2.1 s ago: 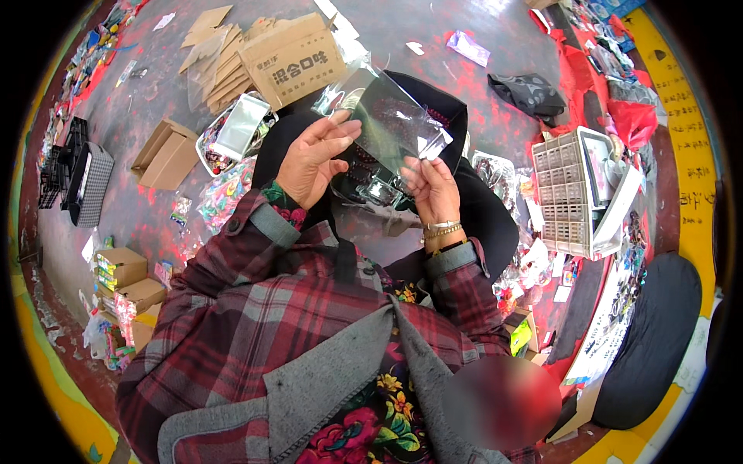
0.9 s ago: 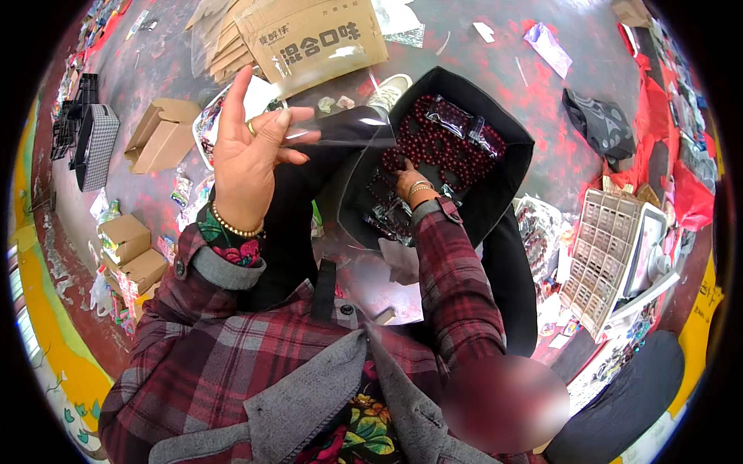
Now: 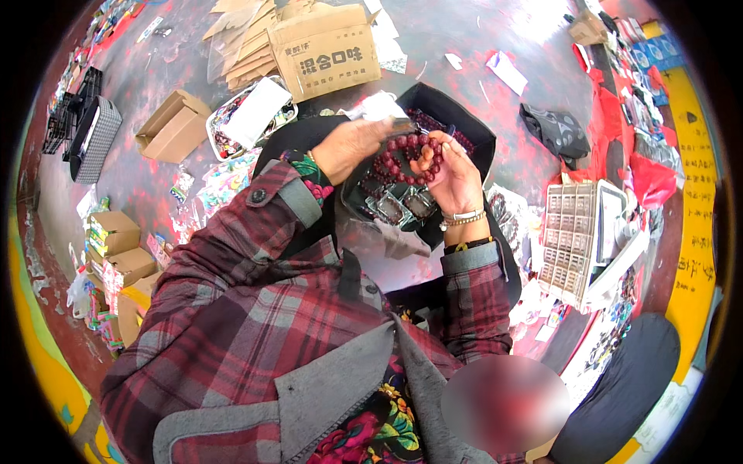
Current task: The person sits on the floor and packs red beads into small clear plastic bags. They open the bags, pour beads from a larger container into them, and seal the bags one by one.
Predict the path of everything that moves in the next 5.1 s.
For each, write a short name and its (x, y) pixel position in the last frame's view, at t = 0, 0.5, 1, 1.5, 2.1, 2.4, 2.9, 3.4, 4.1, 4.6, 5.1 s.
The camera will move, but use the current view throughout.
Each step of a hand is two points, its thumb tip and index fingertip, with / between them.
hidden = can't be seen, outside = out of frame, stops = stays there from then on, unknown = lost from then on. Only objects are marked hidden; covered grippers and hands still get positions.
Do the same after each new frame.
clear plastic bag: (383, 118) (399, 154) (355, 152) (384, 156) (383, 194) (379, 195) (384, 192) (392, 175) (403, 177) (404, 183) (407, 188)
red bead bracelet: (413, 159) (382, 166) (327, 165) (381, 197) (385, 206) (378, 216) (403, 201) (412, 205) (410, 206) (405, 218) (405, 213)
gray wiping cloth: (401, 241) (401, 241) (411, 211) (418, 225) (391, 252) (395, 251) (405, 246) (418, 246) (406, 264) (407, 269) (402, 265)
left hand: (391, 121)/(404, 130) (370, 141)/(382, 147) (320, 120)/(339, 143) (378, 184)/(385, 196) (389, 211)/(396, 204) (383, 201)/(399, 203) (393, 217)/(398, 210) (389, 218)/(387, 217) (389, 218)/(392, 212) (389, 226)/(389, 225) (390, 214)/(396, 212)
right hand: (449, 144)/(432, 135) (420, 221)/(422, 221) (444, 200)/(444, 205) (444, 205)/(445, 183) (401, 219)/(403, 191) (403, 222)/(408, 192) (433, 207)/(426, 195) (454, 217)/(437, 189) (434, 220)/(417, 203) (444, 220)/(421, 204) (423, 218)/(415, 207)

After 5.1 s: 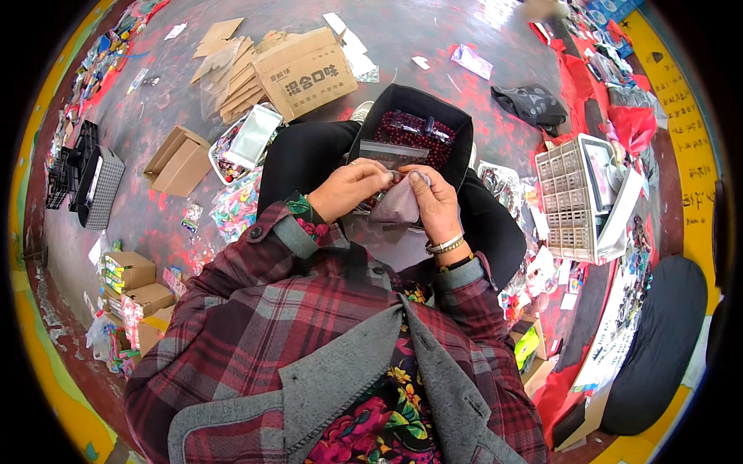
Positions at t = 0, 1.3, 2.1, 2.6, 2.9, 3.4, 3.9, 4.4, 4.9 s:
clear plastic bag: (392, 157) (380, 149) (389, 162) (388, 161) (391, 164) (376, 167) (389, 164) (386, 169) (360, 147)
red bead bracelet: (396, 177) (390, 177) (391, 185) (398, 184) (389, 201) (387, 195) (400, 190) (390, 190) (366, 156)
gray wiping cloth: (397, 203) (401, 184) (401, 206) (411, 202) (404, 223) (395, 219) (405, 212) (409, 212) (418, 187)
left hand: (383, 180)/(388, 180) (385, 189)/(383, 181) (391, 195)/(388, 190) (390, 197)/(386, 189) (392, 202)/(388, 195) (393, 208)/(390, 200) (393, 206)/(390, 197) (382, 188)/(379, 188) (351, 147)/(362, 147)
right hand: (412, 177)/(403, 171) (411, 178)/(408, 165) (401, 185)/(404, 173) (424, 180)/(416, 166) (406, 185)/(404, 181) (399, 191)/(398, 177) (424, 173)/(415, 173) (435, 169)/(426, 174) (422, 194)/(425, 195)

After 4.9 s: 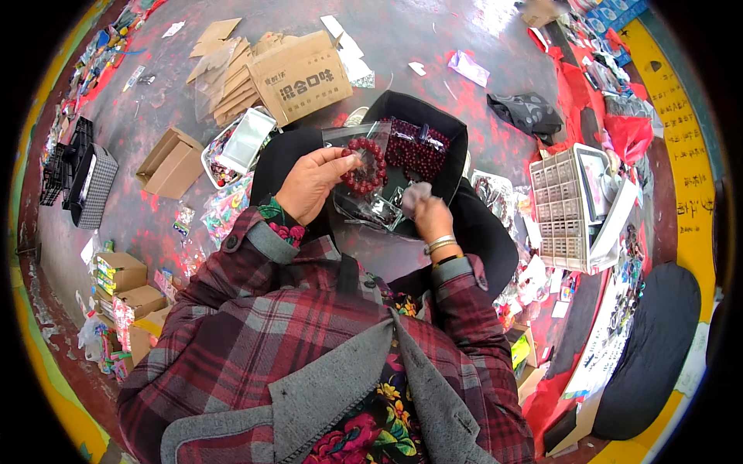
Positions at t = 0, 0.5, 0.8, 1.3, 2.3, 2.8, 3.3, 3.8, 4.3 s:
clear plastic bag: (358, 157) (363, 152) (365, 180) (373, 175) (379, 164) (390, 170) (400, 179) (399, 215) (406, 213)
red bead bracelet: (363, 166) (366, 158) (372, 169) (415, 179) (396, 183) (393, 202) (397, 227) (456, 195) (446, 201)
gray wiping cloth: (414, 197) (399, 231) (400, 240) stops
left hand: (348, 156)/(359, 157) (335, 145)/(352, 150) (346, 154)/(358, 157) (365, 163)/(374, 174) (390, 201)/(391, 190) (381, 194)/(386, 193) (381, 197)/(390, 196) (370, 222)/(385, 225) (380, 211)/(391, 179)
right hand: (419, 203)/(421, 204) (412, 225)/(415, 227) (396, 208)/(408, 186) (432, 179)/(423, 169) (373, 210)/(402, 169) (379, 213)/(385, 190) (385, 232)/(382, 229) (429, 206)/(433, 194) (419, 211)/(421, 209)

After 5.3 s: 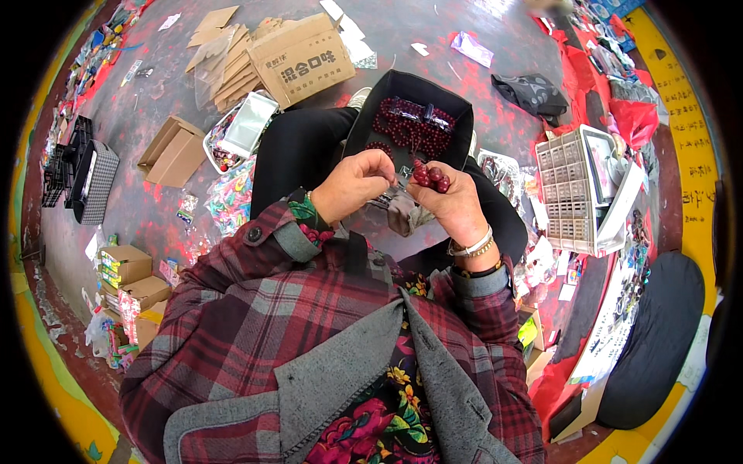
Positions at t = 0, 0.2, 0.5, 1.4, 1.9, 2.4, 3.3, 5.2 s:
clear plastic bag: (398, 189) (402, 192) (400, 190) (407, 199) (403, 186) (407, 178) (388, 141) (408, 200)
red bead bracelet: (430, 176) (436, 174) (426, 183) (442, 180) (443, 183) (482, 167) (470, 174) (442, 181)
left hand: (389, 187)/(394, 179) (390, 187)/(398, 177) (396, 186)/(398, 177) (396, 186)/(405, 186) (395, 183)/(399, 183) (387, 173)/(393, 164) (398, 201)/(403, 168) (390, 188)/(399, 182)
right hand: (411, 185)/(414, 185) (415, 182)/(418, 179) (418, 185)/(419, 175) (421, 185)/(425, 179) (422, 195)/(422, 189) (453, 162)/(459, 162) (444, 166)/(446, 160) (428, 188)/(429, 173)

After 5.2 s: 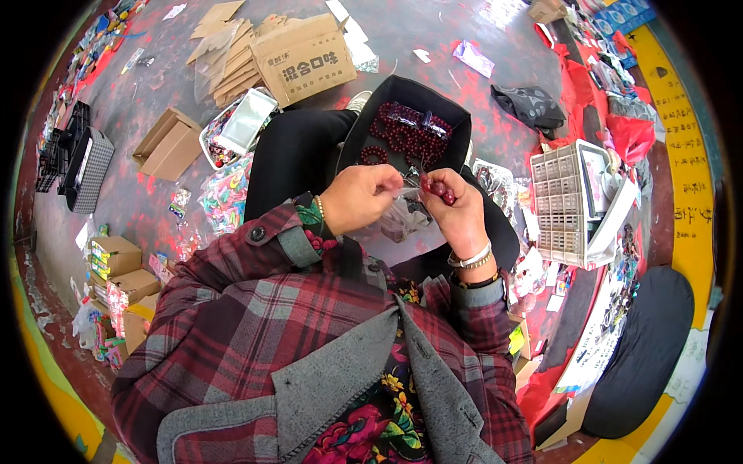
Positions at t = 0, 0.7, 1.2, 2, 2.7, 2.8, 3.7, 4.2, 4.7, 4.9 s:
clear plastic bag: (404, 206) (409, 203) (403, 215) (386, 228) (391, 219) (396, 213) (399, 216) (411, 215) stops
red bead bracelet: (439, 189) (425, 217) (416, 199) (406, 201) (408, 189) (428, 187) (430, 205) (431, 197) (422, 194) (427, 193)
left hand: (387, 194)/(396, 189) (398, 195)/(401, 188) (396, 204)/(403, 199) (399, 205)/(401, 204) (398, 196)/(404, 193) (391, 192)/(397, 189) (399, 192)/(407, 187) (404, 192)/(412, 184) (403, 189)/(414, 188) (403, 181)/(413, 181)
right hand: (425, 196)/(427, 181) (436, 223)/(430, 207) (425, 202)/(424, 194) (421, 181)/(415, 172) (412, 209)/(419, 181) (435, 207)/(438, 180) (446, 215)/(441, 194) (446, 174)/(434, 173) (438, 186)/(443, 179) (447, 182)/(451, 181)

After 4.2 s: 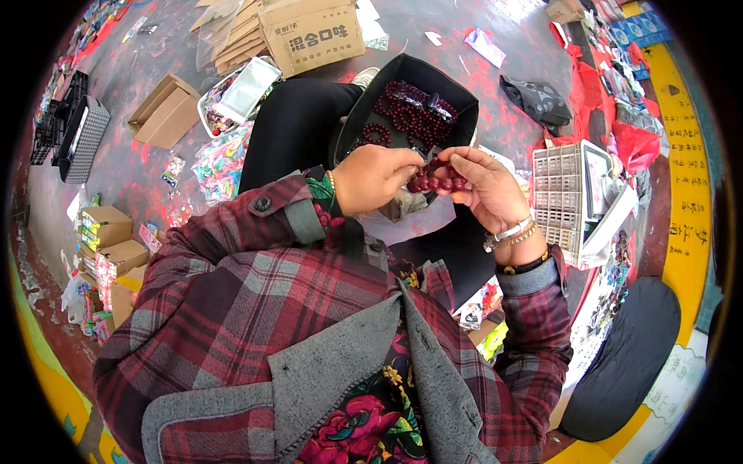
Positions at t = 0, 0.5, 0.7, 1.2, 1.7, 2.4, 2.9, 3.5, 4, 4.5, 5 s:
clear plastic bag: (416, 195) (416, 201) (419, 197) (418, 191) (413, 197) (411, 192) (413, 185) (431, 127) (419, 126) (405, 103) (446, 118)
red bead bracelet: (438, 179) (429, 175) (434, 174) (432, 165) (419, 179) (416, 174) (408, 196) (427, 164) (426, 145) (419, 114) (458, 140)
left hand: (410, 170)/(419, 163) (409, 167)/(421, 167) (410, 159)/(420, 160) (404, 135)/(421, 145) (408, 142)/(423, 156) (407, 141)/(422, 154) (409, 128)/(426, 142) (392, 59)/(427, 79) (414, 133)/(430, 133) (403, 107)/(426, 100) (343, 70)/(355, 44)
right hand: (456, 156)/(442, 154) (446, 167)/(451, 161) (456, 164)/(460, 164) (458, 163)/(448, 163) (439, 184)/(449, 178) (449, 171)/(451, 161) (446, 173)/(447, 171) (449, 170)/(435, 153) (451, 162)/(444, 149) (448, 162)/(436, 151) (468, 177)/(465, 161)

